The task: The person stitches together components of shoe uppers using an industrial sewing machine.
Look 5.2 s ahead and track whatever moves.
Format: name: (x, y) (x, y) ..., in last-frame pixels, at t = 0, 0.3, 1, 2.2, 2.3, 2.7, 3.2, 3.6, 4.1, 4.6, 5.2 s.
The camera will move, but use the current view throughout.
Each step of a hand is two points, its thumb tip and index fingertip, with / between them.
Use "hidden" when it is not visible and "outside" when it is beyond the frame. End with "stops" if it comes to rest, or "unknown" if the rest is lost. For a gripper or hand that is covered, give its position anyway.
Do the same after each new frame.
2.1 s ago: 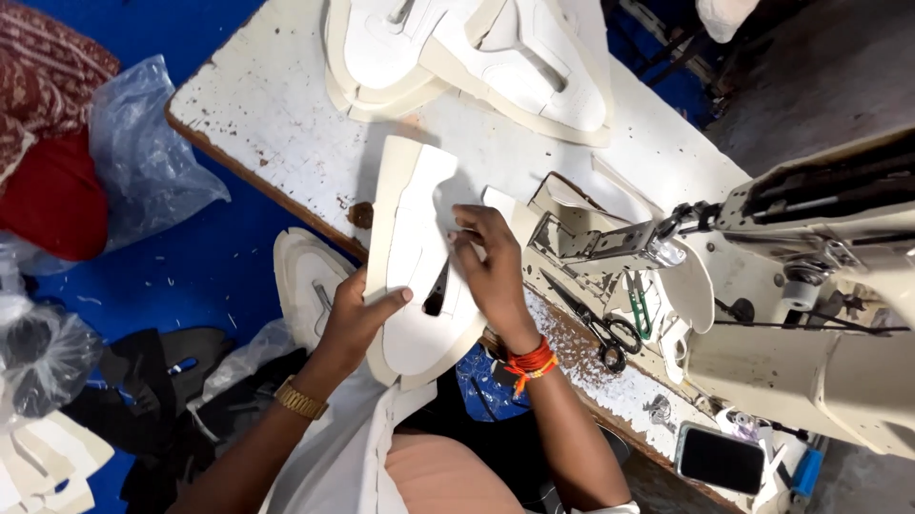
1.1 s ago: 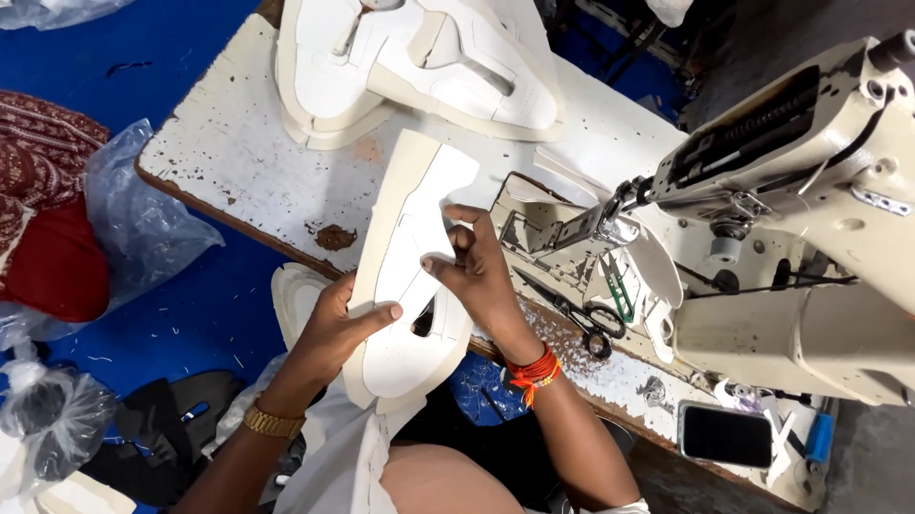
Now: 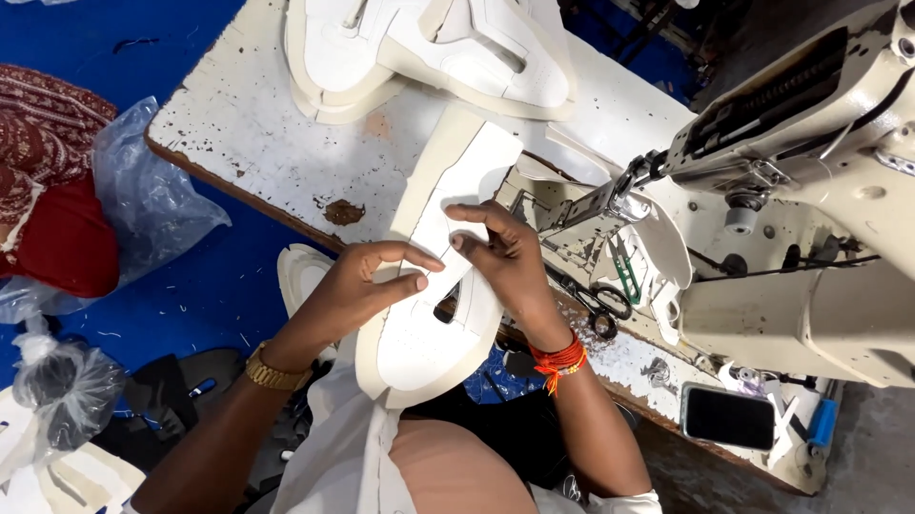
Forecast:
white shoe upper with cream border: (436, 271) (439, 270) (463, 266) (503, 283) (503, 287) (517, 306) (520, 313) (527, 310) (512, 265) (518, 244) (519, 234)
narrow white trim strip: (449, 271) (452, 270) (474, 272) (511, 307) (511, 311) (522, 333) (530, 334) (540, 329) (542, 266) (547, 247) (549, 235)
left hand: (427, 283)/(442, 270) (430, 283)/(445, 269) (445, 286)/(463, 274) (484, 306)/(502, 296) (485, 308)/(504, 301) (495, 331)/(506, 329) (504, 332)/(513, 332) (513, 322)/(523, 322) (512, 245)/(524, 249) (524, 220)/(530, 224) (524, 206)/(530, 212)
right hand: (457, 241)/(450, 211) (460, 240)/(453, 211) (490, 245)/(484, 219) (538, 290)/(549, 253) (537, 301)/(550, 264) (549, 329)/(570, 292) (563, 320)/(575, 288) (580, 314)/(587, 284) (582, 271)/(589, 243) (591, 256)/(605, 224) (577, 254)/(606, 217)

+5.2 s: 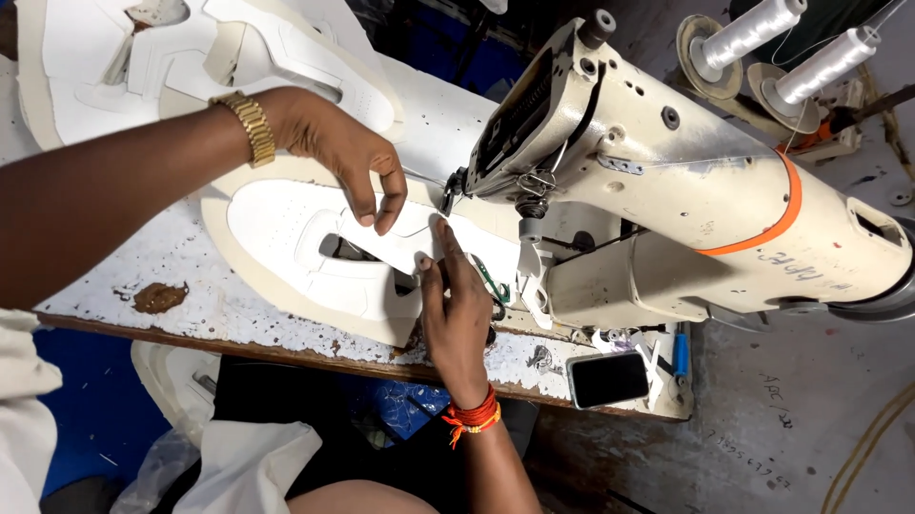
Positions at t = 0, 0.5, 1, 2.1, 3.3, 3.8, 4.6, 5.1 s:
white shoe upper with cream border: (369, 257) (362, 257) (385, 276) (459, 259) (458, 239) (460, 219) (458, 210) (437, 215)
narrow white trim strip: (397, 250) (391, 243) (411, 252) (450, 231) (450, 228) hidden hidden hidden
metal sewing machine handwheel: (886, 286) (886, 286) (886, 286) (886, 286) (886, 286) (886, 286) outside (909, 288)
left hand: (365, 229)/(377, 232) (359, 234)/(372, 233) (390, 254)/(397, 249) (432, 251)/(441, 233) (445, 237)/(444, 222) (448, 223)/(445, 186) (452, 231)/(436, 182) (381, 220)/(365, 196)
right hand: (426, 261)/(444, 219) (415, 260)/(441, 222) (426, 269)/(442, 226) (556, 292)/(543, 246) (502, 258)/(505, 244) (522, 274)/(518, 258) outside/(908, 278) (596, 367)/(613, 345)

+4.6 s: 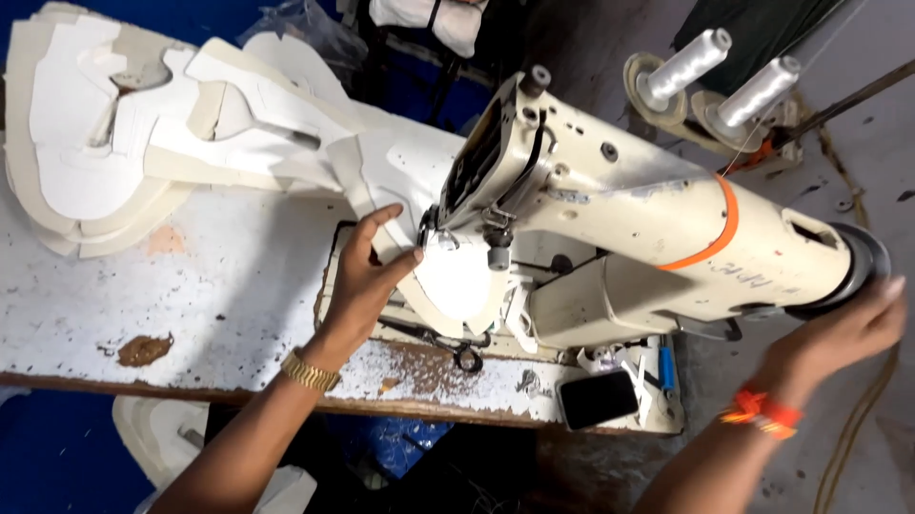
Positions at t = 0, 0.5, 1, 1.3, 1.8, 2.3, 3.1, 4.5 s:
white shoe upper with cream border: (429, 236) (409, 241) (409, 241) (409, 241) (409, 241) (409, 241) (409, 241) (397, 256)
white shoe upper with cream border: hidden (295, 190) (290, 167) (271, 198) (283, 214) (268, 213) (288, 65) (274, 107)
black scissors: (446, 346) (446, 346) (408, 349) (390, 366) (338, 336) (346, 329) (398, 384) (464, 377)
metal sewing machine handwheel: (855, 274) (832, 279) stops
left hand: (422, 256)/(404, 210) (353, 250)/(337, 227) (345, 196)/(359, 189) (347, 242)/(352, 230) (350, 257)/(351, 250) (348, 251)/(345, 242) (296, 102)/(302, 104) (406, 233)/(407, 228)
right hand: (885, 287)/(846, 275) (573, 380)/(587, 357) (448, 375)/(440, 342) (412, 402)/(416, 351) (358, 370)/(370, 313) (378, 370)/(370, 311) (405, 427)/(413, 377) (431, 297)/(436, 250)

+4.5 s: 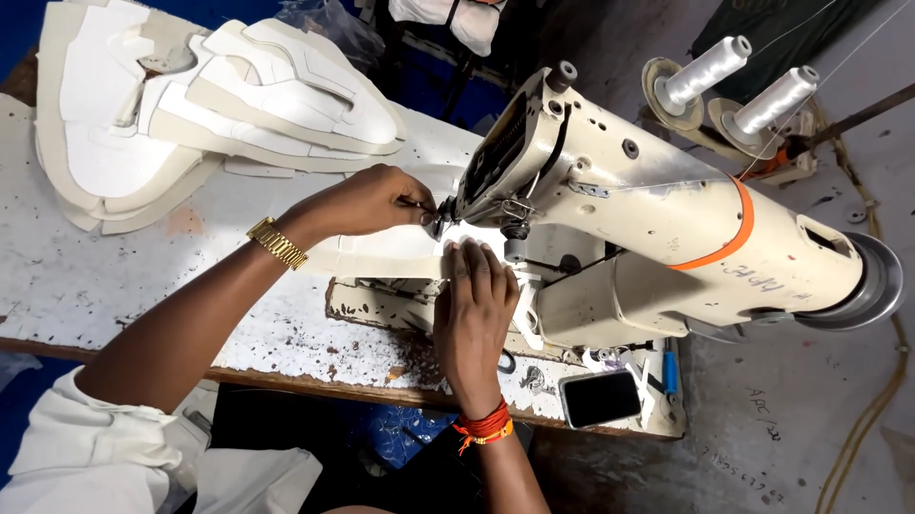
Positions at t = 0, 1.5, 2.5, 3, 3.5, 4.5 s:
white shoe upper with cream border: (415, 246) (420, 280) (432, 270) (431, 255) (425, 264) (418, 246)
left hand: (426, 223)/(426, 218) (425, 244)/(426, 218) (423, 273)/(417, 228) (424, 241)/(421, 206) (430, 219)/(443, 207) (417, 239)/(412, 204)
right hand: (449, 286)/(457, 239) (480, 267)/(466, 212) (464, 288)/(455, 251) (452, 272)/(459, 224) (475, 292)/(466, 228) (465, 275)/(464, 223)

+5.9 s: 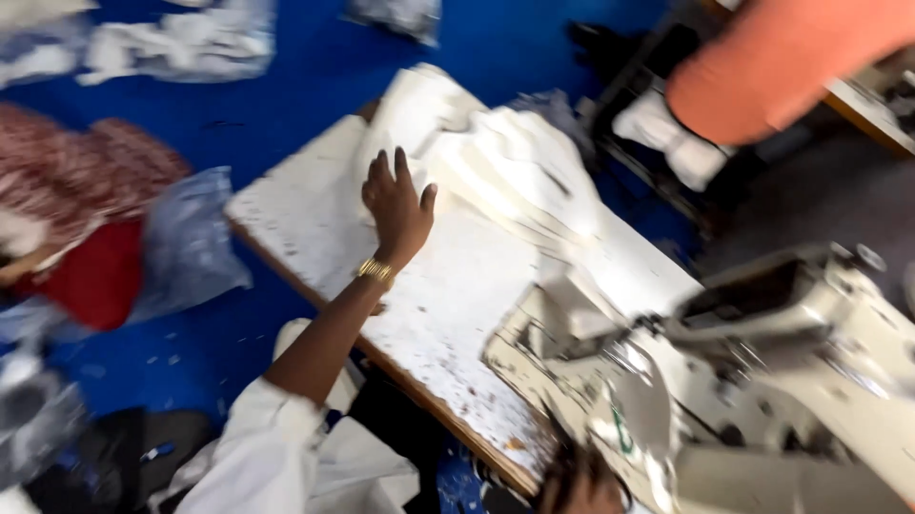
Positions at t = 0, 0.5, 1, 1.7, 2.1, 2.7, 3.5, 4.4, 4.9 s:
white shoe upper with cream border: (417, 121) (417, 121) (426, 126) (459, 102) (463, 264) (450, 331) (450, 325) (441, 324) (440, 337)
black scissors: (565, 443) (581, 435) (596, 428) (575, 440) (607, 419) (580, 420) stops
narrow white trim strip: hidden hidden hidden hidden hidden hidden hidden (670, 475) (550, 418)
left hand: (433, 185)/(398, 148) (405, 139)/(378, 123) (407, 130)/(387, 106) (454, 80)/(450, 43) (400, 269)/(402, 248) (398, 335)/(399, 318) (394, 332)/(394, 314) (382, 328)/(385, 308) (392, 342)/(393, 329)

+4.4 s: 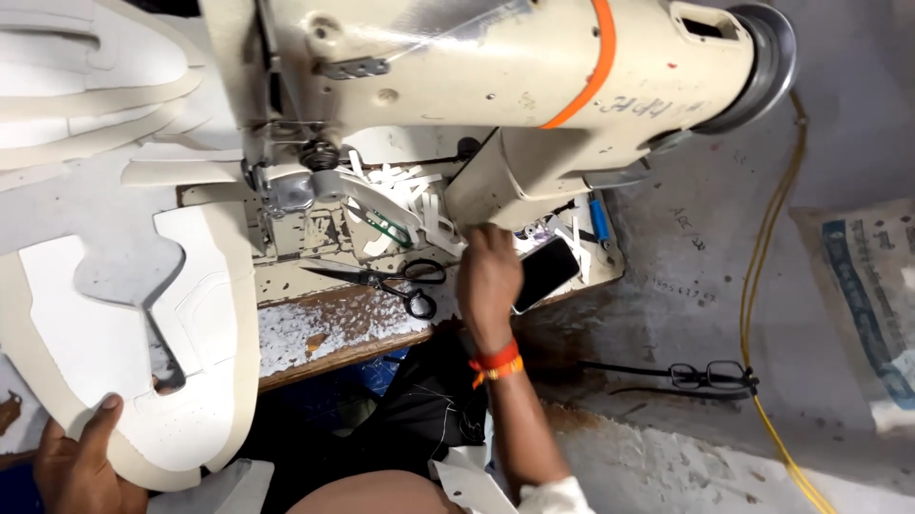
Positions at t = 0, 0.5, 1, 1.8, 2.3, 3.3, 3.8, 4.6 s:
white shoe upper with cream border: (143, 350) (180, 353) (177, 353) (177, 353) (166, 350) (154, 364) (175, 335) (166, 332)
narrow white trim strip: (460, 240) (335, 307) (167, 382) (155, 375) (162, 373) (140, 367) (164, 346) (153, 340)
left hand: (119, 402)/(101, 380) (143, 402)/(137, 386) (151, 398)/(157, 377) (170, 399)/(151, 376) (169, 395)/(153, 371) (151, 399)/(125, 370) (168, 380)/(130, 353) (162, 379)/(125, 345)
right hand: (474, 248)/(468, 227) (368, 297)/(351, 283) (190, 350)/(169, 347) (149, 349)/(126, 352) (158, 349)/(129, 358) (148, 335)/(118, 330) outside outside

